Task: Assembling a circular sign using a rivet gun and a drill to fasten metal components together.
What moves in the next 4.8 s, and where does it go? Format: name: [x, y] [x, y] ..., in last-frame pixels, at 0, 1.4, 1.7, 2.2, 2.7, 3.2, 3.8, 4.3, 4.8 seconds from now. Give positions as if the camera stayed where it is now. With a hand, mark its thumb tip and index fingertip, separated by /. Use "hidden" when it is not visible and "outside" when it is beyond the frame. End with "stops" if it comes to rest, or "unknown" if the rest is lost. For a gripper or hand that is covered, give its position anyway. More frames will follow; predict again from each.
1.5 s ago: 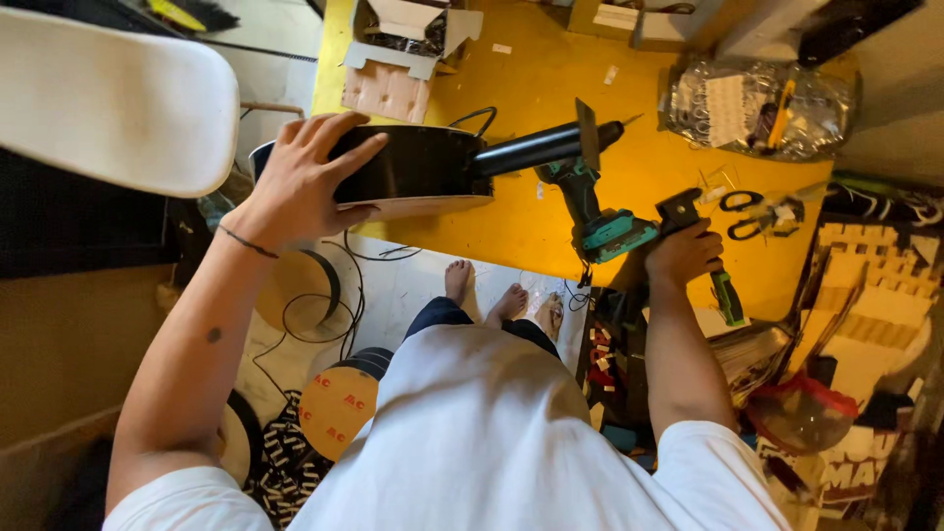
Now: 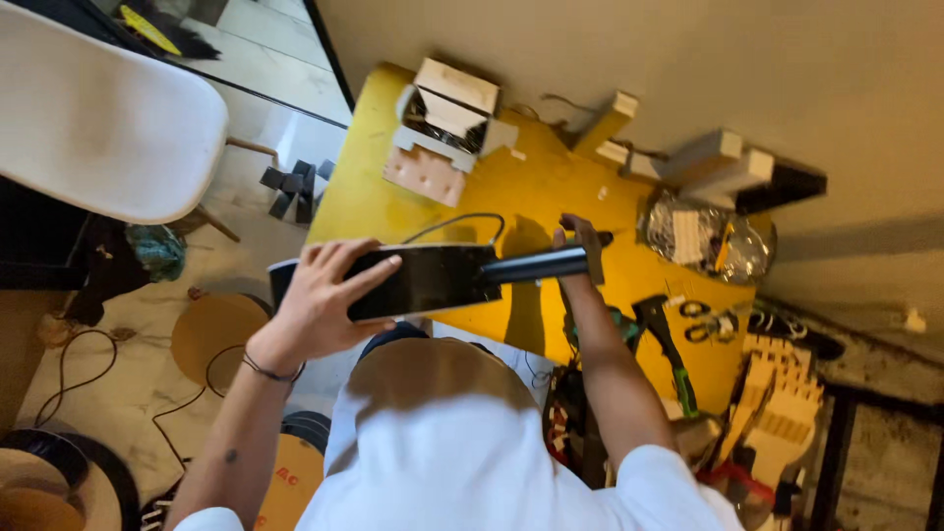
round black sign with mounting arm: [395, 282] [388, 263] [405, 276] [436, 273] [451, 282] stops
teal and black cordless drill: [602, 295] [602, 295] [602, 295] [588, 280] [672, 380] [686, 412] [655, 359] [650, 347] [649, 349]
left hand: [392, 321]/[396, 265] [378, 320]/[373, 255] [380, 327]/[399, 270] [412, 317]/[445, 255] [462, 317]/[494, 279] [485, 334]/[524, 306] [487, 338]/[526, 311] [489, 335]/[531, 308] [490, 335]/[534, 310]
right hand: [557, 232]/[570, 216] [517, 239]/[519, 241] [514, 260]/[523, 253] [578, 294]/[598, 257] [650, 361]/[677, 342] [667, 424]/[668, 417] [629, 362]/[636, 359] [627, 344]/[627, 344] [623, 349]/[627, 348]

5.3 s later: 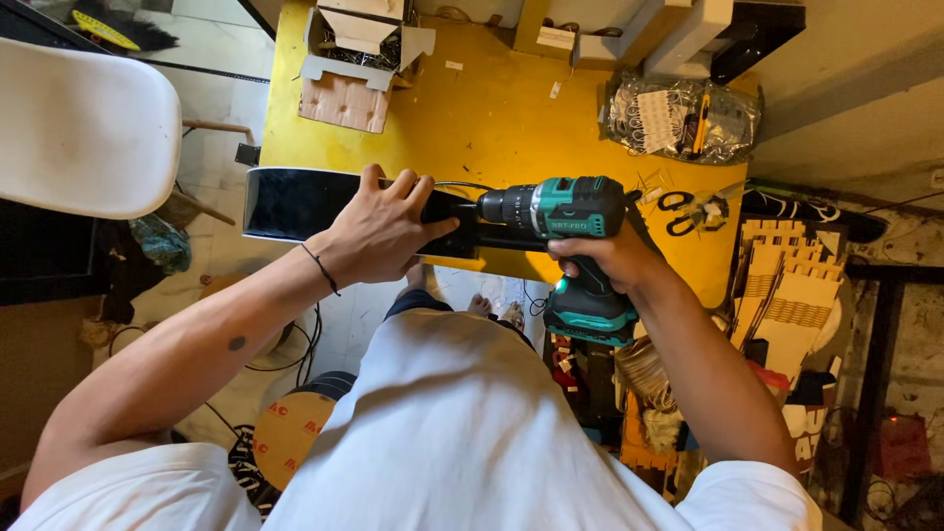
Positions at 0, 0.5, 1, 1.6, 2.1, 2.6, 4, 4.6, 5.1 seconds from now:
round black sign with mounting arm: [361, 212] [361, 212] [361, 212] [361, 213] [355, 208] [330, 209] [320, 209] [330, 207] [330, 212]
teal and black cordless drill: [578, 240] [577, 240] [577, 242] [577, 245] [643, 226] [603, 191] [546, 153] stops
left hand: [416, 257]/[452, 224] [416, 257]/[450, 224] [415, 255]/[452, 223] [415, 255]/[451, 224] [405, 254]/[445, 218] [362, 248]/[392, 183] [344, 257]/[371, 211] [375, 249]/[398, 176] [383, 248]/[398, 150]
right hand: [549, 247]/[554, 245] [549, 245]/[557, 246] [548, 249]/[556, 249] [545, 253]/[553, 248] [613, 230]/[616, 217] [586, 188]/[610, 149] [474, 181]/[480, 183] [445, 270]/[435, 272] [426, 251]/[415, 243]

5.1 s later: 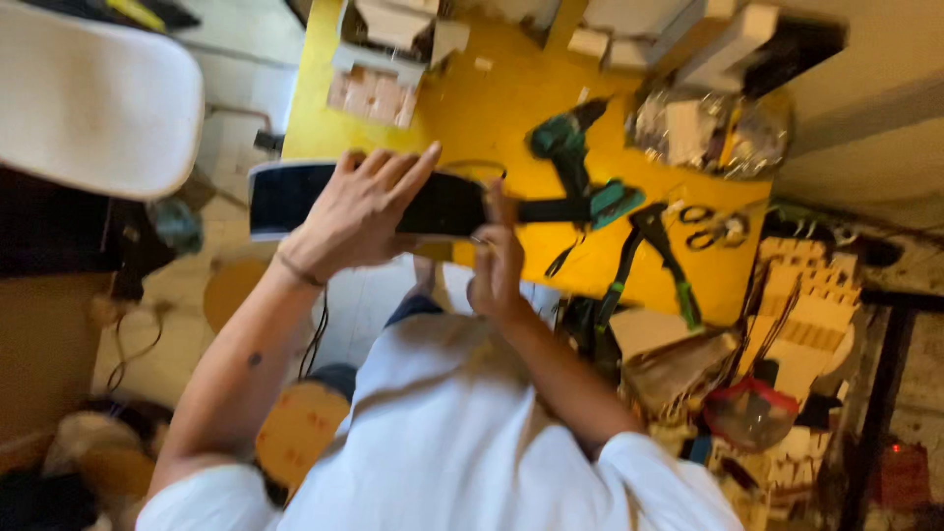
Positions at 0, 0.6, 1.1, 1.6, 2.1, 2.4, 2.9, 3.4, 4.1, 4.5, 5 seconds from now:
round black sign with mounting arm: [369, 204] [377, 200] [377, 200] [383, 202] [384, 202] [380, 200] [384, 203] [384, 200] [389, 201] stops
black rivet gun with green handles: [649, 254] [649, 254] [649, 254] [657, 265] [654, 258] [691, 297] [555, 271] [540, 269] [546, 250] [549, 244] [530, 260]
left hand: [415, 243]/[443, 147] [419, 239]/[453, 151] [421, 243]/[449, 164] [422, 243]/[444, 192] [425, 243]/[445, 189] [425, 239]/[445, 184] [445, 246]/[459, 187] [447, 244]/[464, 188] [452, 244]/[475, 168] [453, 246]/[480, 163] [452, 248]/[486, 161]
right hand: [461, 250]/[449, 241] [465, 176]/[456, 172] [461, 194]/[450, 160] [627, 252]/[685, 241] [633, 266]/[676, 242] [673, 303]/[677, 296] [544, 286]/[543, 270] [521, 273]/[531, 258] [550, 262]/[541, 240] [558, 259]/[549, 243] [498, 250]/[507, 257]

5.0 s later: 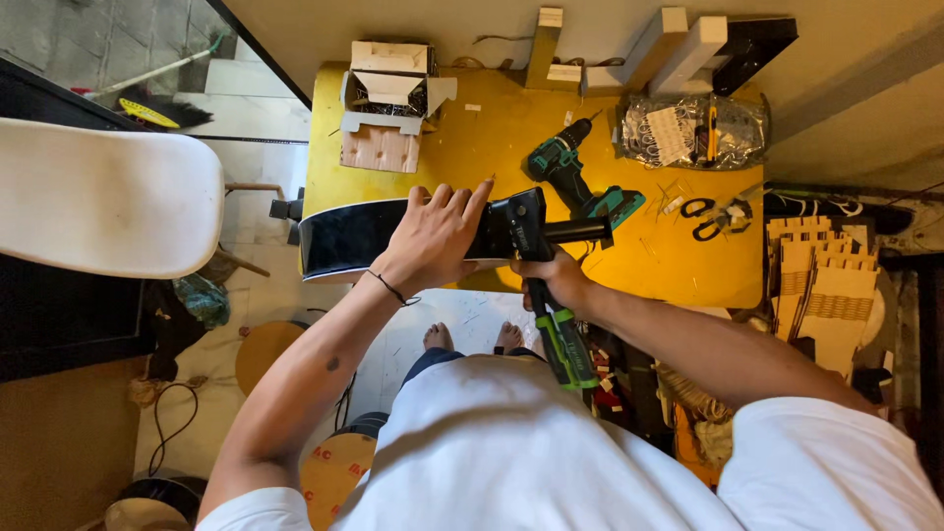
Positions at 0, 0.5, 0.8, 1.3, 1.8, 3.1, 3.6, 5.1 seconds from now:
round black sign with mounting arm: [407, 236] [408, 236] [408, 238] [406, 234] [409, 237] [401, 244] [382, 251] outside
black rivet gun with green handles: [543, 268] [558, 261] [550, 266] [544, 268] [548, 264] [693, 268] [667, 240] [602, 294]
left hand: [468, 271]/[486, 185] [470, 269]/[489, 183] [470, 271]/[489, 185] [466, 271]/[487, 181] [470, 269]/[490, 175] [465, 283]/[480, 227] [442, 286]/[463, 238] outside
right hand: [511, 266]/[521, 271] [547, 269]/[537, 261] [534, 277]/[527, 265] [518, 271]/[522, 270] [539, 276]/[537, 271] [663, 256]/[679, 248] [636, 226]/[673, 231] [431, 245]/[442, 215]

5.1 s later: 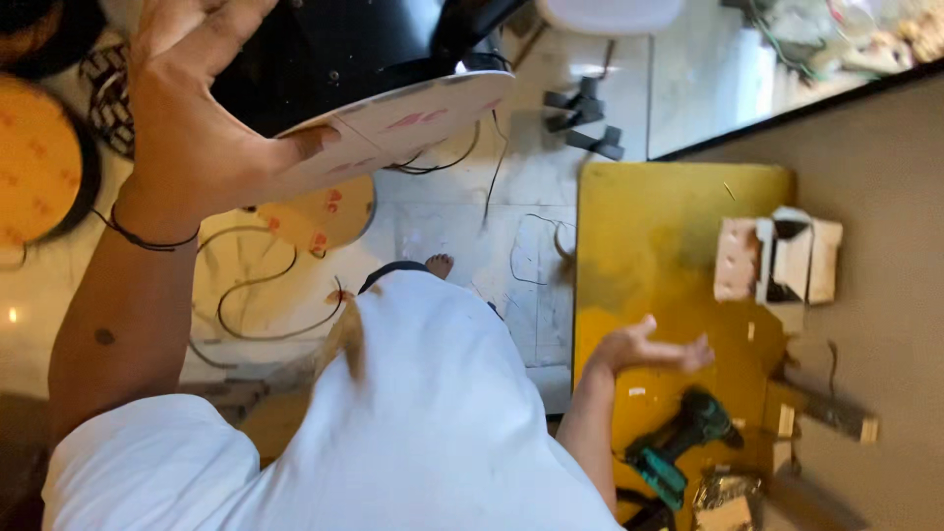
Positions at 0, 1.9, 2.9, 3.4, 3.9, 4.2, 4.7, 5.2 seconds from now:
round black sign with mounting arm: [347, 81] [202, 486] [335, 251] [231, 136] [252, 161] [299, 194] stops
left hand: [336, 120]/outside outside [256, 272]/[234, 283] [137, 159]/[127, 159] [160, 171]/[194, 181] [232, 200]/[237, 204] [256, 208]/[251, 206] [247, 201]/[247, 205]
right hand: [656, 321]/[699, 339] outside [366, 167]/[357, 165] [292, 66]/[311, 70] [297, 100]/[302, 97] [331, 139]/[338, 129] [317, 144]/[328, 132] [311, 138]/[319, 131]

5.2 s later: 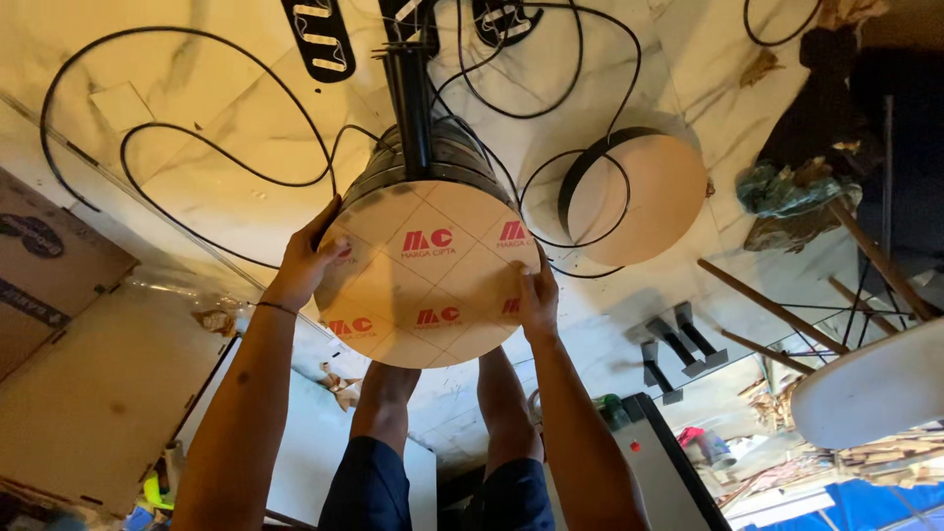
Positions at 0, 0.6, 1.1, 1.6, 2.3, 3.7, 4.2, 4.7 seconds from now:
round black sign with plain tan face: [633, 196] [633, 196] [633, 196] [633, 196] [633, 196] hidden hidden outside
left hand: [354, 240]/[343, 201] [346, 239]/[340, 204] [353, 237]/[351, 203] [408, 264]/[372, 221] [577, 180]/[547, 170] outside unknown
right hand: [524, 265]/[536, 238] [535, 256]/[533, 233] [533, 263]/[533, 240] [591, 295]/[588, 284] [652, 250]/[671, 248] unknown

